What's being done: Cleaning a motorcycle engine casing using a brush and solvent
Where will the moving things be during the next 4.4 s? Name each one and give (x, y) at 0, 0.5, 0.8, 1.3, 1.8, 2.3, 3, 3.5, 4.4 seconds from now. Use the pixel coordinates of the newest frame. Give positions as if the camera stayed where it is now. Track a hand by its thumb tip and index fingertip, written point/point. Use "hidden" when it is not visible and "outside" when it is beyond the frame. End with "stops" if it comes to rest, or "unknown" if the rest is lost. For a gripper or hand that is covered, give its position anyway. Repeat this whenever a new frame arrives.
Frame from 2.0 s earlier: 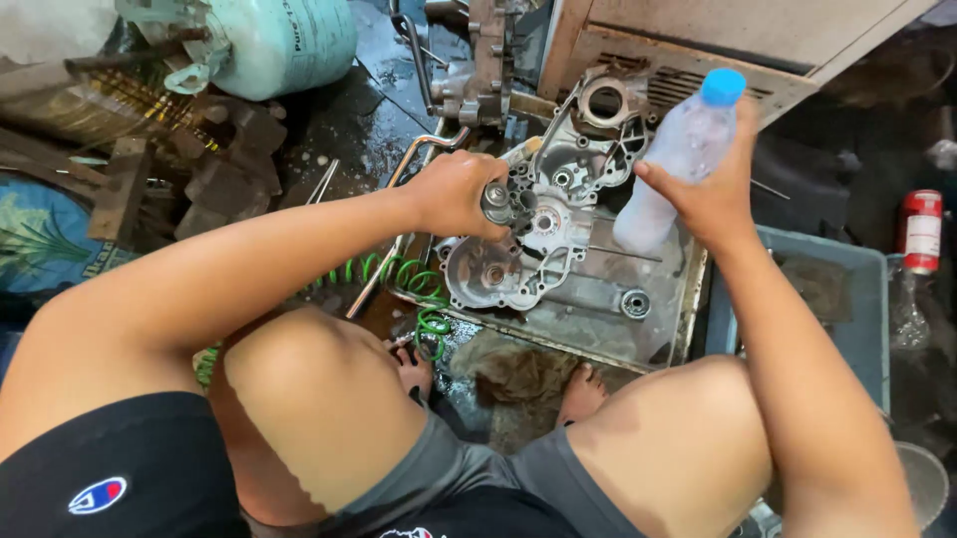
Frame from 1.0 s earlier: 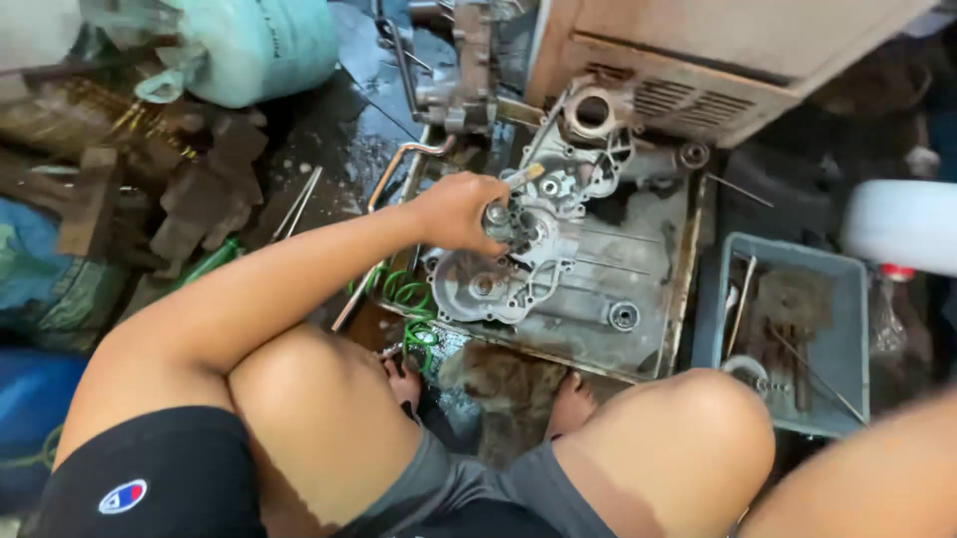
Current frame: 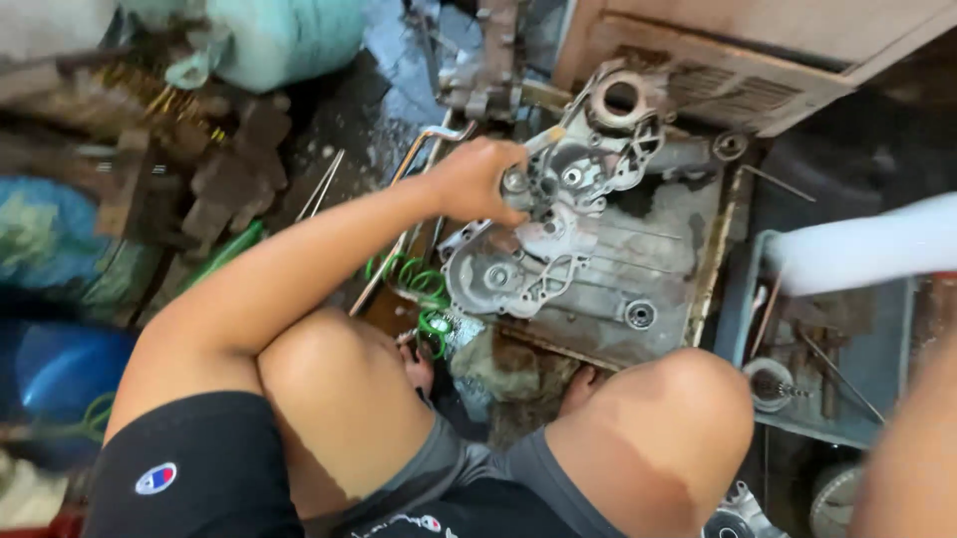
clear plastic bottle with blue cap: (882, 248) (650, 270) (626, 287) (624, 282) (634, 281) (658, 267) (659, 257) (655, 258) (642, 278)
small metal engine part: (523, 185) (530, 227) (536, 248) (539, 251) (532, 242) (518, 197) (530, 134) (528, 209) (530, 212)
orange-handled paintbrush: (535, 146) (537, 188) (556, 209) (559, 213) (545, 202) (513, 163) (487, 205) (547, 159) (535, 164)
left hand: (516, 221)/(511, 182) (521, 258)/(514, 220) (518, 266)/(525, 231) (520, 270)/(537, 229) (520, 265)/(523, 226) (537, 222)/(514, 203) (541, 144)/(523, 150) (506, 224)/(522, 185) (511, 242)/(522, 191)
right hand: (807, 196)/outside (596, 287)/(594, 227) (573, 290)/(595, 254) (587, 299)/(605, 261) (597, 293)/(608, 263) (612, 269)/(634, 238) (600, 238)/(618, 212) (609, 258)/(624, 224) (577, 263)/(601, 234)

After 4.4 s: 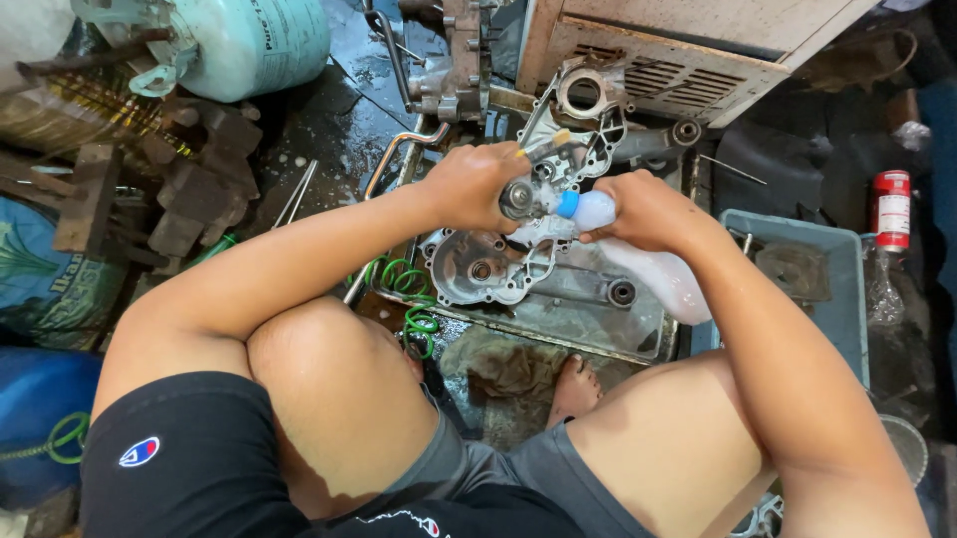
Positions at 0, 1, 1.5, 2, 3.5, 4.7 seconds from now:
clear plastic bottle with blue cap: (637, 254) (640, 233) (633, 252) (620, 249) (261, 247) (311, 240)
small metal engine part: (528, 197) (530, 207) (523, 195) (515, 177) (329, 120) (371, 160)
orange-handled paintbrush: (531, 151) (552, 161) (539, 150) (509, 125) hidden (347, 105)
left hand: (511, 227)/(519, 178) (514, 233)/(527, 181) (509, 223)/(515, 166) (517, 208)/(499, 146) (348, 150)/(301, 105) (375, 187)/(362, 147)
right hand: (575, 242)/(595, 216) (591, 215)/(612, 191) (576, 245)/(595, 219) (562, 244)/(588, 218) (352, 241)/(362, 220) (347, 359)/(344, 344)

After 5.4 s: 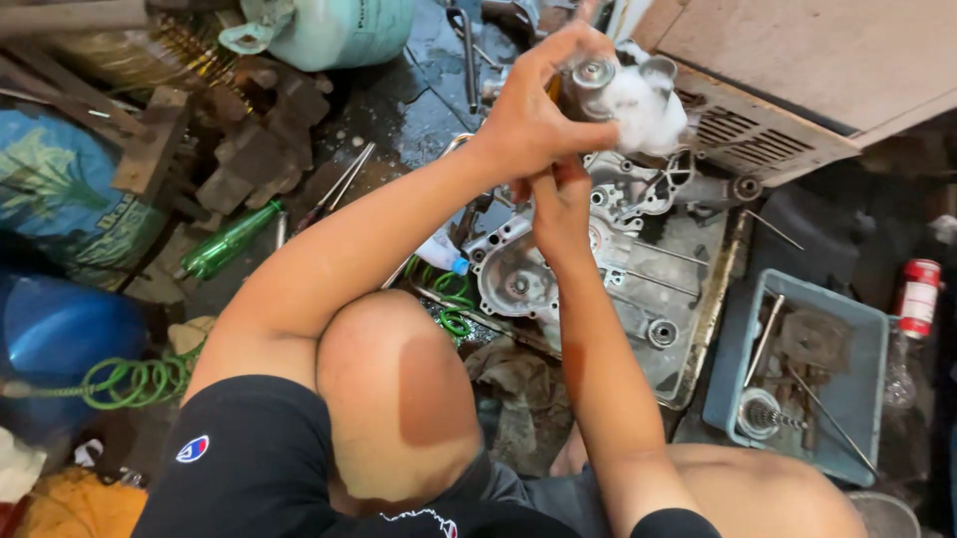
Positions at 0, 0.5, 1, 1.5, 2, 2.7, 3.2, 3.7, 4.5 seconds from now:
small metal engine part: (624, 99) (614, 96) (604, 145) (666, 104) (733, 113) (589, 124) (620, 148) (619, 168) (623, 168)
orange-handled paintbrush: (555, 93) (544, 185) (689, 197) (686, 207) (711, 221) (727, 178) (750, 178) (777, 170) (714, 203)
left hand: (609, 136)/(606, 69) (607, 123)/(599, 65) (599, 173)/(609, 123) (669, 127)/(673, 81) (739, 60)/(721, 17) (572, 84)/(591, 98) (615, 113)/(625, 130) (640, 129)/(614, 116) (664, 174)/(613, 143)
right hand: (534, 158)/(527, 160) (539, 214)/(534, 231) (742, 193)/(720, 196) (657, 151)/(678, 106) (714, 157)/(741, 111) (751, 114)/(724, 136) (759, 157)/(749, 175) (810, 152)/(774, 162) (696, 205)/(684, 211)

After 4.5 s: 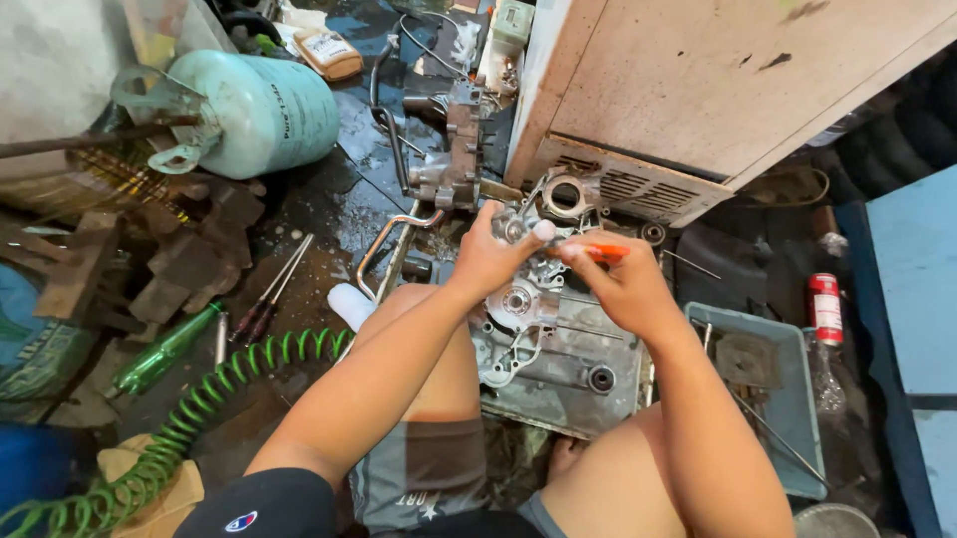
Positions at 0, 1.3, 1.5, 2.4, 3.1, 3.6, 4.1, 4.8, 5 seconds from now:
small metal engine part: (520, 232) (507, 227) (504, 225) (508, 225) (512, 229) (498, 226) (513, 227) (519, 233) (521, 228)
orange-handled paintbrush: (583, 251) (572, 261) (563, 262) (594, 242) (608, 233) (601, 238) (613, 237) (621, 226) (618, 229)
left hand: (550, 233)/(510, 213) (504, 193)/(488, 206) (509, 192)/(485, 207) (507, 191)/(484, 205) (499, 193)/(508, 202) (440, 189)/(505, 199) (474, 175)/(510, 204) (514, 189)/(516, 202) (509, 191)/(522, 207)
right hand: (570, 254)/(563, 261) (556, 252)/(550, 260) (546, 256)/(543, 258) (594, 232)/(575, 240) (604, 217)/(587, 229) (601, 224)/(582, 226) (616, 221)/(595, 229) (628, 208)/(607, 221) (625, 215)/(608, 224)

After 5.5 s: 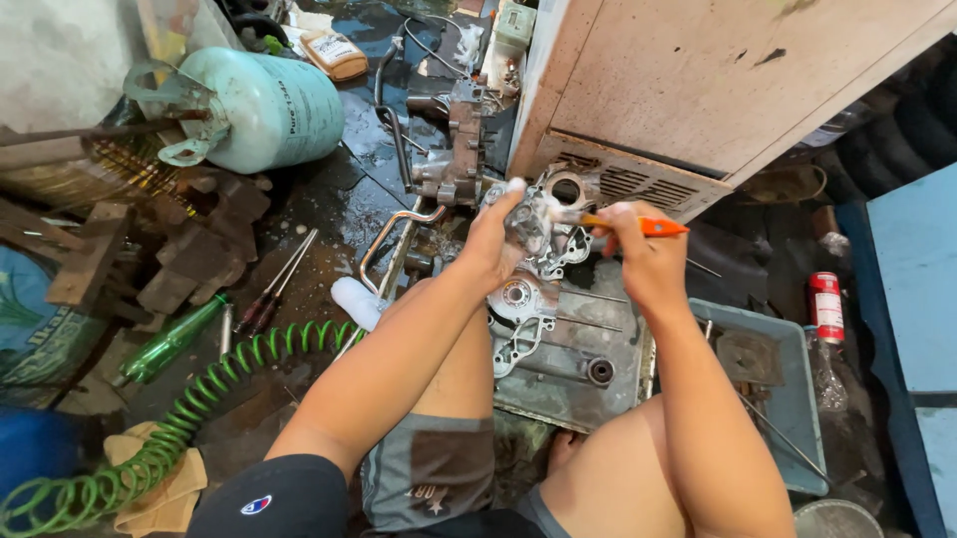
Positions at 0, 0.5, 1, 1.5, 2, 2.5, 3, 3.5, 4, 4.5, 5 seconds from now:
orange-handled paintbrush: (613, 223) (627, 214) (625, 222) (644, 234) (621, 246) (611, 244) (652, 223) (630, 223) (639, 230) stops
left hand: (520, 184)/(518, 190) (524, 188)/(511, 190) (541, 214)/(539, 210) (543, 220)/(543, 210) (555, 219)/(554, 216) (527, 194)/(546, 206) (509, 188)/(539, 211) (490, 188)/(526, 186) (505, 182)/(551, 210) (511, 174)/(554, 209) (486, 180)/(520, 199)
right hand: (610, 212)/(599, 218) (634, 197)/(616, 207) (633, 205)/(605, 215) (640, 230)/(635, 232) (603, 242)/(611, 260) (601, 240)/(604, 262) (663, 213)/(660, 224) (635, 212)/(629, 221) (641, 224)/(637, 230) (638, 223)/(631, 232) (635, 224)/(623, 222)

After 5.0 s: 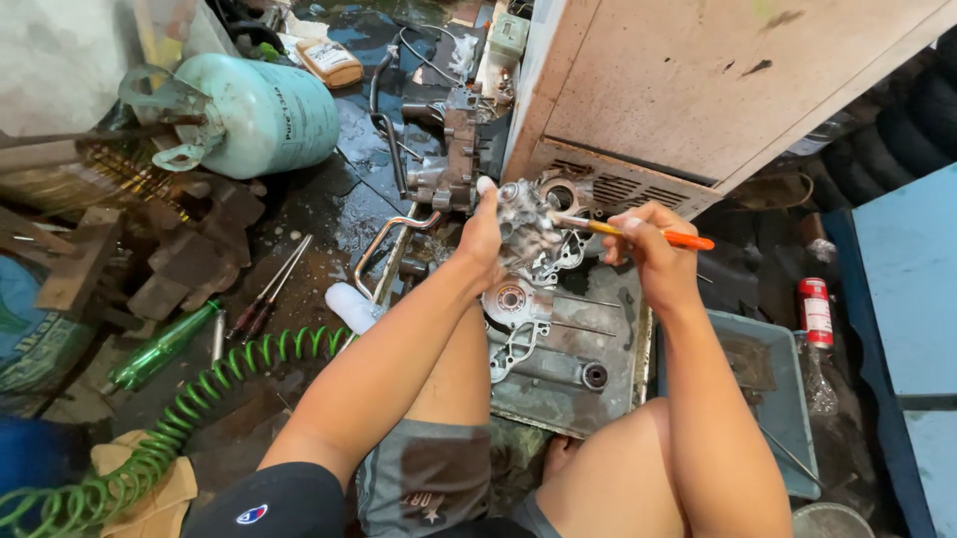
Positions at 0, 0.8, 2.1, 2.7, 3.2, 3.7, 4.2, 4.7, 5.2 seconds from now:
small metal engine part: (523, 221) (534, 219) (534, 184) (534, 198) (556, 197) (549, 219) (558, 223) (544, 218) (549, 219)
orange-handled paintbrush: (631, 232) (587, 216) (570, 192) (555, 209) (587, 211) (664, 228) (641, 233) (629, 233) (612, 237)
left hand: (483, 184)/(516, 203) (517, 185)/(528, 183) (503, 168)/(508, 179) (512, 169)/(509, 194) (538, 166)/(559, 191) (559, 237)/(542, 202) (565, 257)/(562, 199) (553, 249)/(551, 199) (546, 248)/(544, 206)
right hand: (629, 226)/(617, 225) (553, 206)/(585, 208) (529, 177)/(579, 182) (523, 191)/(566, 204) (562, 188)/(601, 202) (688, 213)/(648, 211) (618, 226)/(611, 242) (612, 220)/(604, 240) (598, 228)/(586, 239)

